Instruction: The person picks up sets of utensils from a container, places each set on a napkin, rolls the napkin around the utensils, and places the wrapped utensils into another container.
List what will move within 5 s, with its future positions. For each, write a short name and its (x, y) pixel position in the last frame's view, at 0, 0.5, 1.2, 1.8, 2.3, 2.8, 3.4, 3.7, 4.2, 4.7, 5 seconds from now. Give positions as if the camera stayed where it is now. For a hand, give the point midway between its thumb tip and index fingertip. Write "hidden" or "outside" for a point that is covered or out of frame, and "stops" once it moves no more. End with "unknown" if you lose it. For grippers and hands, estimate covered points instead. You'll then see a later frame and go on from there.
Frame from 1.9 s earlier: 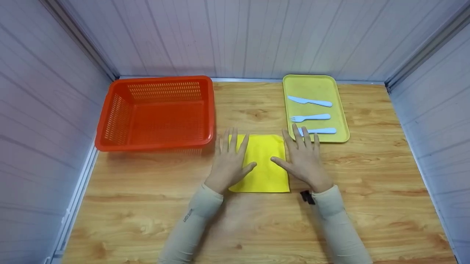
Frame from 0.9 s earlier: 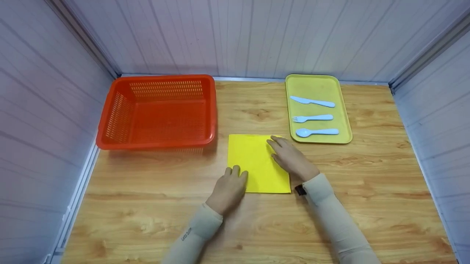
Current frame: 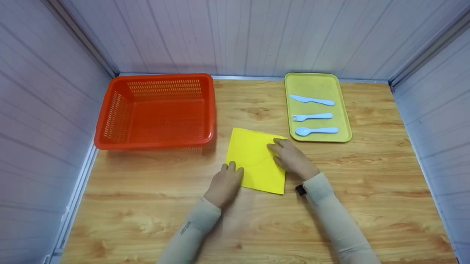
yellow napkin: (257, 160) (256, 157) (256, 152) (256, 150) (257, 150) (260, 138) stops
light blue plastic spoon: (316, 131) (316, 131) (316, 131) (316, 131) (316, 131) (316, 131) (312, 131) (312, 131) (313, 129) (300, 122) (287, 123)
left hand: (233, 175) (234, 167) (238, 155) (238, 153) (238, 153) (265, 151) (294, 146) (295, 146) (293, 146) (265, 150) (246, 152)
right hand: (269, 150) (270, 150) (271, 153) (271, 153) (273, 152) (292, 138) (314, 129) (313, 130) (314, 128) (302, 126) (287, 128)

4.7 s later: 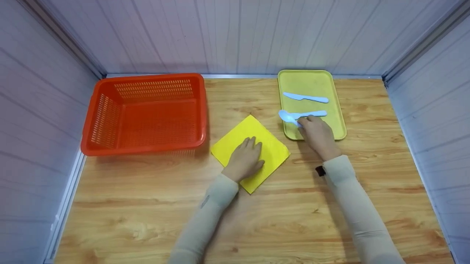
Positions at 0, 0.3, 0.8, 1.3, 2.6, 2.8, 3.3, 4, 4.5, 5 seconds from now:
light blue plastic spoon: (294, 121) (281, 123) (260, 128) (250, 132) (246, 132) stops
light blue plastic fork: (308, 114) (308, 114) (308, 114) (308, 114) (308, 114) (308, 114) (308, 114) (301, 115) (301, 116) (298, 112)
left hand: (259, 151) (240, 154) (235, 155) (235, 157) (235, 157) (235, 157) (252, 148) (290, 145) stops
right hand: (296, 125) (281, 127) (257, 129) (248, 133) (244, 134) (244, 134) (258, 124) (299, 113) stops

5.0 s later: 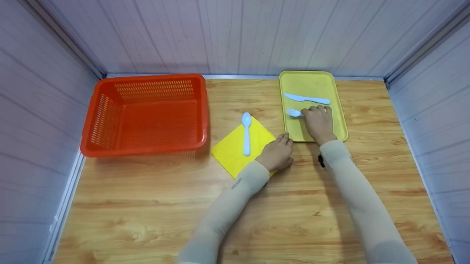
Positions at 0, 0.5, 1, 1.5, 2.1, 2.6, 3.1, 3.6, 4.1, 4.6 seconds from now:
light blue plastic fork: (300, 114) (290, 113) (276, 127) (258, 133) (255, 133) stops
left hand: (289, 148) (268, 147) (235, 153) (234, 157) unknown
right hand: (300, 113) (290, 117) (272, 125) (256, 131) (253, 130) (252, 130) (251, 130) (252, 129) (280, 112) (309, 102)

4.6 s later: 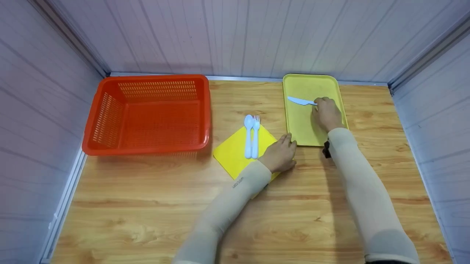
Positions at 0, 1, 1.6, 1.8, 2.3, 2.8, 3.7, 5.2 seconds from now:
yellow napkin: (242, 153) (242, 153) (242, 153) (242, 153) (242, 153) (242, 153) (242, 153) (242, 176)
light blue plastic knife: (309, 102) (307, 106) (291, 114) (285, 121) (268, 135) (264, 137) (260, 137) (261, 130)
left hand: (293, 150) (289, 150) (256, 150) (244, 152) (235, 160) (236, 160) (234, 160) (232, 171)
right hand: (312, 106) (312, 108) (295, 122) (286, 126) (268, 138) (264, 140) (260, 138) (267, 171)

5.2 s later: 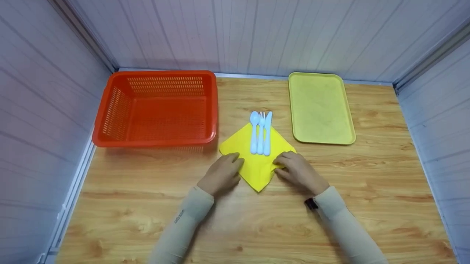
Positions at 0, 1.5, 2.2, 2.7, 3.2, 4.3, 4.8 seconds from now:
yellow napkin: (258, 158) (261, 144) (260, 143) (262, 143) (258, 136) stops
left hand: (238, 165) (237, 146) (232, 141) (245, 142) (259, 150) stops
right hand: (272, 166) (278, 152) (277, 149) (277, 144) (269, 147) (274, 140) (275, 143)

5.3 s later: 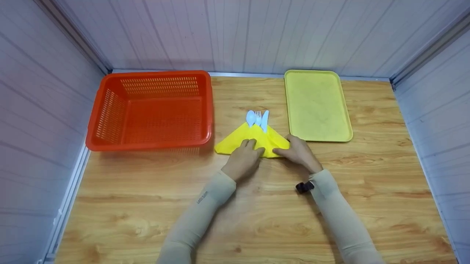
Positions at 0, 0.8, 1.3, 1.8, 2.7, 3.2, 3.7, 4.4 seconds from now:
yellow napkin: (256, 137) (254, 137) (251, 136) (248, 136) (247, 138) stops
left hand: (259, 152) (258, 152) (260, 151) (260, 152) (247, 153) (240, 154) (254, 163) (252, 162)
right hand: (276, 145) (270, 145) (264, 142) (263, 143) (260, 151) (258, 150) stops

